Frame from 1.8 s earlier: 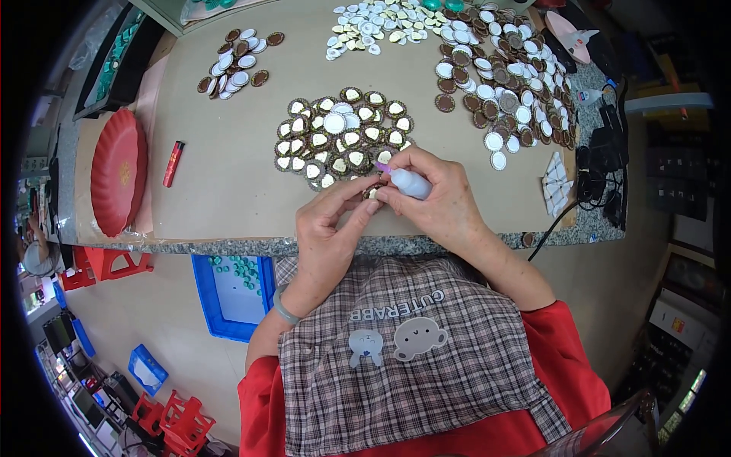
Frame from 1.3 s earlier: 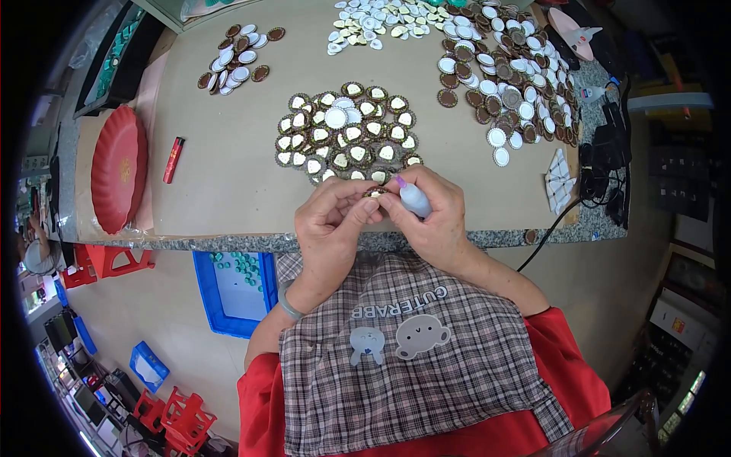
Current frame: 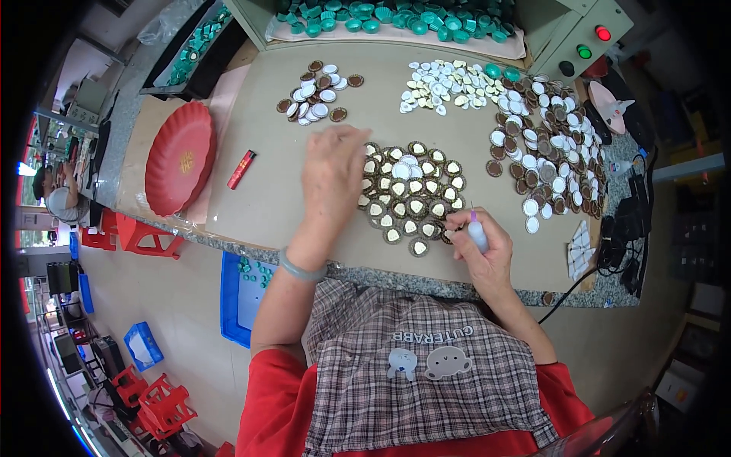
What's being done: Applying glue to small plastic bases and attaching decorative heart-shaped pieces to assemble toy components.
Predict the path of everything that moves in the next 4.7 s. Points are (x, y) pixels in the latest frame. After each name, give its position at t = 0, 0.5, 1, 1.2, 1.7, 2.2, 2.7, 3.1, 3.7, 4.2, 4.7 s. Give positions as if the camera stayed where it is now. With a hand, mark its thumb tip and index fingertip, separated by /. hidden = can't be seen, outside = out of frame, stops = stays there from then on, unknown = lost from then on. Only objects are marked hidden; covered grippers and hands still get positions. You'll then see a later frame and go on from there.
glue bottle with purple nozzle: (477, 234) (477, 236) (470, 222) (474, 219) (470, 230) (492, 229) (487, 240) (485, 243) (477, 248) (480, 244) (493, 181)
brown round plastic base: (338, 114) (346, 115) (430, 222) (433, 225) (407, 217) (416, 227) (416, 228) (415, 226) (417, 221) (417, 224) (403, 219)
left hand: (361, 150)/(367, 134) (342, 124)/(349, 110) (420, 217)/(427, 199) (424, 233)/(431, 203) (391, 220)/(408, 191) (401, 236)/(416, 201) (404, 238)/(419, 204) (404, 237)/(415, 205) (409, 234)/(415, 199) (406, 232)/(417, 202) (393, 228)/(402, 197)
right hand: (451, 233)/(452, 219) (450, 236)/(452, 222) (441, 222)/(448, 199) (444, 223)/(448, 200) (470, 226)/(471, 208) (488, 235)/(503, 203) (479, 250)/(501, 215) (473, 251)/(501, 219) (461, 255)/(487, 226) (468, 251)/(495, 224) (479, 186)/(488, 163)

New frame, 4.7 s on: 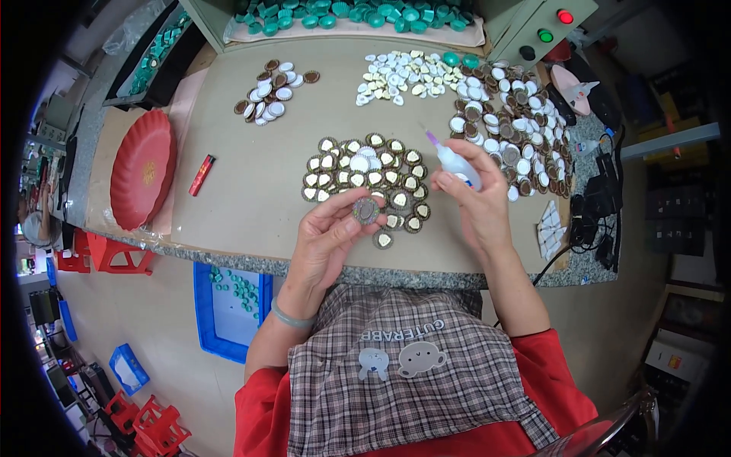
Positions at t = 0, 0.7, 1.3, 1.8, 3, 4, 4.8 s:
glue bottle with purple nozzle: (457, 166) (442, 191) (439, 205) (434, 207) (425, 92) (410, 117) (448, 198)
brown round plastic base: (365, 210) (348, 204) (360, 210) (357, 205) (373, 208) (358, 206) (367, 220)
left hand: (356, 220)/(364, 188) (340, 218)/(343, 181) (353, 223)/(356, 188) (349, 218)/(353, 183) (359, 221)/(370, 188) (346, 216)/(357, 186) (354, 229)/(369, 200)
right hand: (442, 172)/(451, 148) (425, 202)/(437, 166) (429, 210)/(446, 163) (425, 209)/(440, 165) (419, 100)/(425, 91) (414, 117)/(406, 107) (414, 212)/(414, 203)

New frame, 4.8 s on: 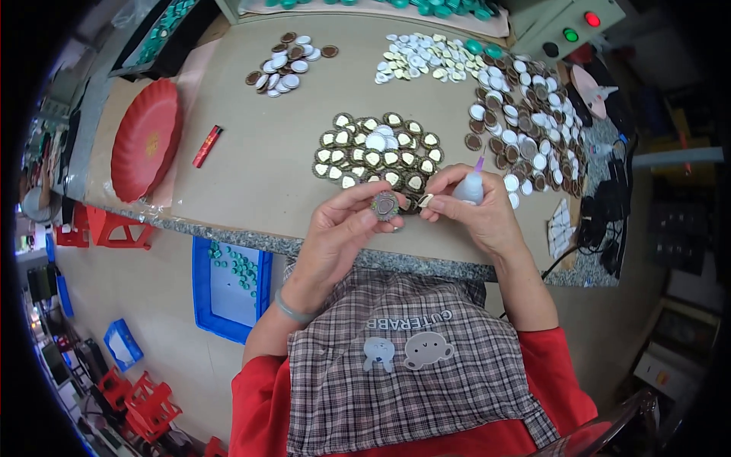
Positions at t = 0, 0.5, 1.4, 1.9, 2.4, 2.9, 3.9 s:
glue bottle with purple nozzle: (469, 189) (467, 202) (436, 212) (444, 228) (450, 232) (450, 238) (459, 221)
brown round plastic base: (385, 206) (400, 214) (406, 221) (408, 224) (414, 224) (414, 226) (416, 220)
gold heart-shaped piece: (426, 200) (420, 217) (406, 222) (409, 225) (413, 226) (413, 228) (417, 221)
left hand: (372, 214)/(388, 184) (391, 223)/(398, 194) (404, 234)/(410, 208) (405, 234)/(413, 212) (408, 231)/(414, 215) (406, 231)/(410, 218) (407, 228)/(406, 207)
right hand: (434, 200)/(434, 190) (430, 215)/(433, 199) (416, 223)/(432, 202) (414, 230)/(425, 217) (418, 233)/(429, 220) (416, 236)/(428, 224) (425, 225)/(426, 217)

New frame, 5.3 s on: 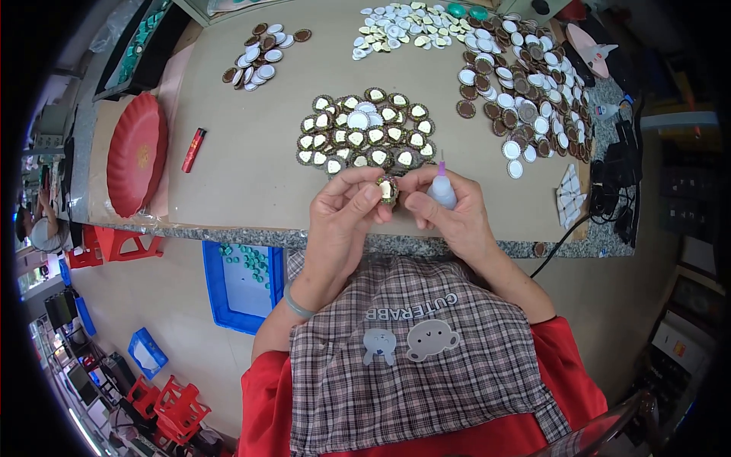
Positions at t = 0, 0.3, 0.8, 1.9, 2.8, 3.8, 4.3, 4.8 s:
glue bottle with purple nozzle: (442, 192) (458, 182) (460, 186) (429, 168) (438, 179) (469, 185) (467, 187) (461, 195)
brown round plastic base: (387, 190) (355, 167) hidden hidden hidden hidden hidden hidden
gold heart-shaped piece: (386, 190) (356, 167) hidden hidden hidden hidden hidden hidden
brown round plastic base: hidden hidden hidden (382, 171) (361, 169) (378, 184) (380, 184) (373, 180)
left hand: (374, 189)/(380, 171) (347, 167)/(347, 150) (252, 91)/(251, 75) (371, 168)/(374, 151) (346, 187)/(359, 144) (358, 195)/(380, 156) (360, 193)/(381, 156) (360, 192)/(372, 152)
right hand: (406, 197)/(403, 190) (426, 185)/(422, 180) (428, 191)/(426, 185) (396, 175)/(396, 170) (427, 175)/(420, 148) (461, 198)/(483, 141) (453, 199)/(480, 148) (445, 207)/(476, 161)

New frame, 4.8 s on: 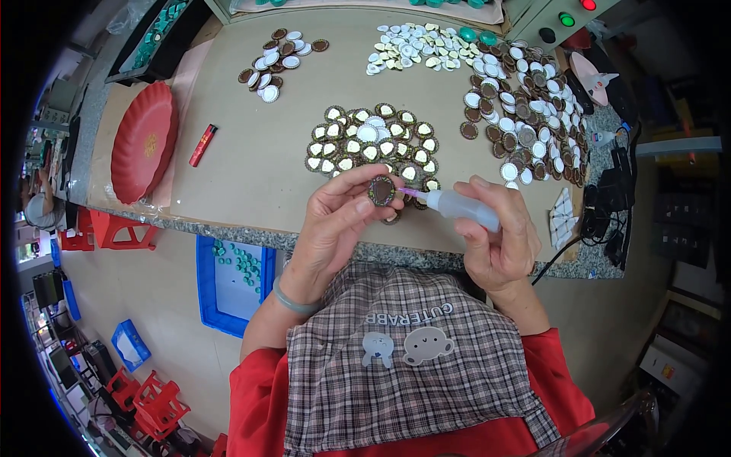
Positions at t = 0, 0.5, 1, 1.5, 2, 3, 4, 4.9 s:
glue bottle with purple nozzle: (463, 209) (458, 212) (459, 211) (458, 208) (459, 114) (439, 68) (441, 186) (429, 199)
brown round plastic base: (382, 191) (384, 186) (390, 195) (384, 187) (376, 190) (368, 194) (394, 201) (393, 205)
left hand: (369, 200)/(381, 165) (374, 198)/(383, 162) (376, 201)/(394, 169) (372, 196)/(383, 163) (362, 198)/(378, 168) (354, 202)/(369, 172) (382, 210)/(388, 180) (390, 213)/(396, 191)
right hand: (447, 220)/(479, 179) (441, 222)/(469, 182) (444, 222)/(474, 181) (443, 217)/(470, 178) (445, 121)/(451, 109) (445, 74)/(435, 63) (405, 203)/(416, 193) (397, 208)/(402, 196)

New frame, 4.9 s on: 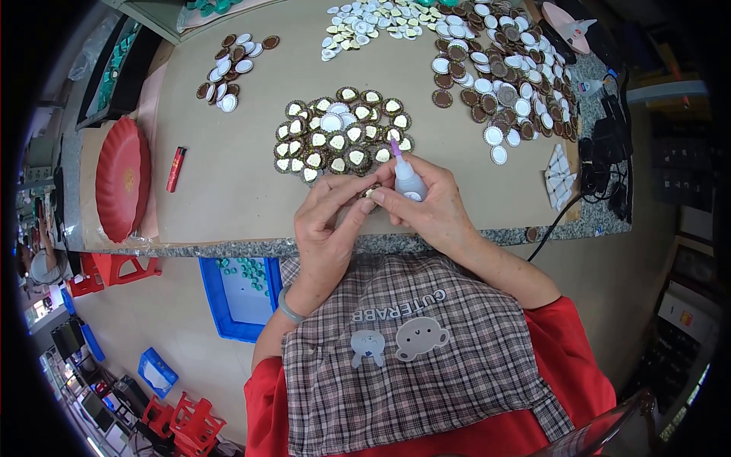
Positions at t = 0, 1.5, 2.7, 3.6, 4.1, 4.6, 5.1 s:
glue bottle with purple nozzle: (408, 181) (423, 204) (414, 195) (427, 190) (430, 176) (445, 156) (437, 177)
brown round plastic base: (370, 193) (385, 201) (374, 198) hidden hidden hidden hidden
gold heart-shaped piece: (370, 194) (385, 204) (374, 201) hidden hidden hidden hidden
brown round plastic base: (228, 103) (228, 103) (228, 103) (231, 103) (276, 154) (339, 183) hidden
left hand: (369, 202)/(370, 178) (379, 210)/(379, 195) (367, 206)/(366, 191) (235, 106)/(224, 98) (251, 162)/(282, 129) (317, 193)/(338, 152) unknown
right hand: (375, 196)/(379, 182) (388, 207)/(399, 197) (381, 204)/(392, 192) (394, 200)/(399, 189) (425, 179)/(420, 153) (424, 175)/(442, 125) (433, 184)/(447, 127)

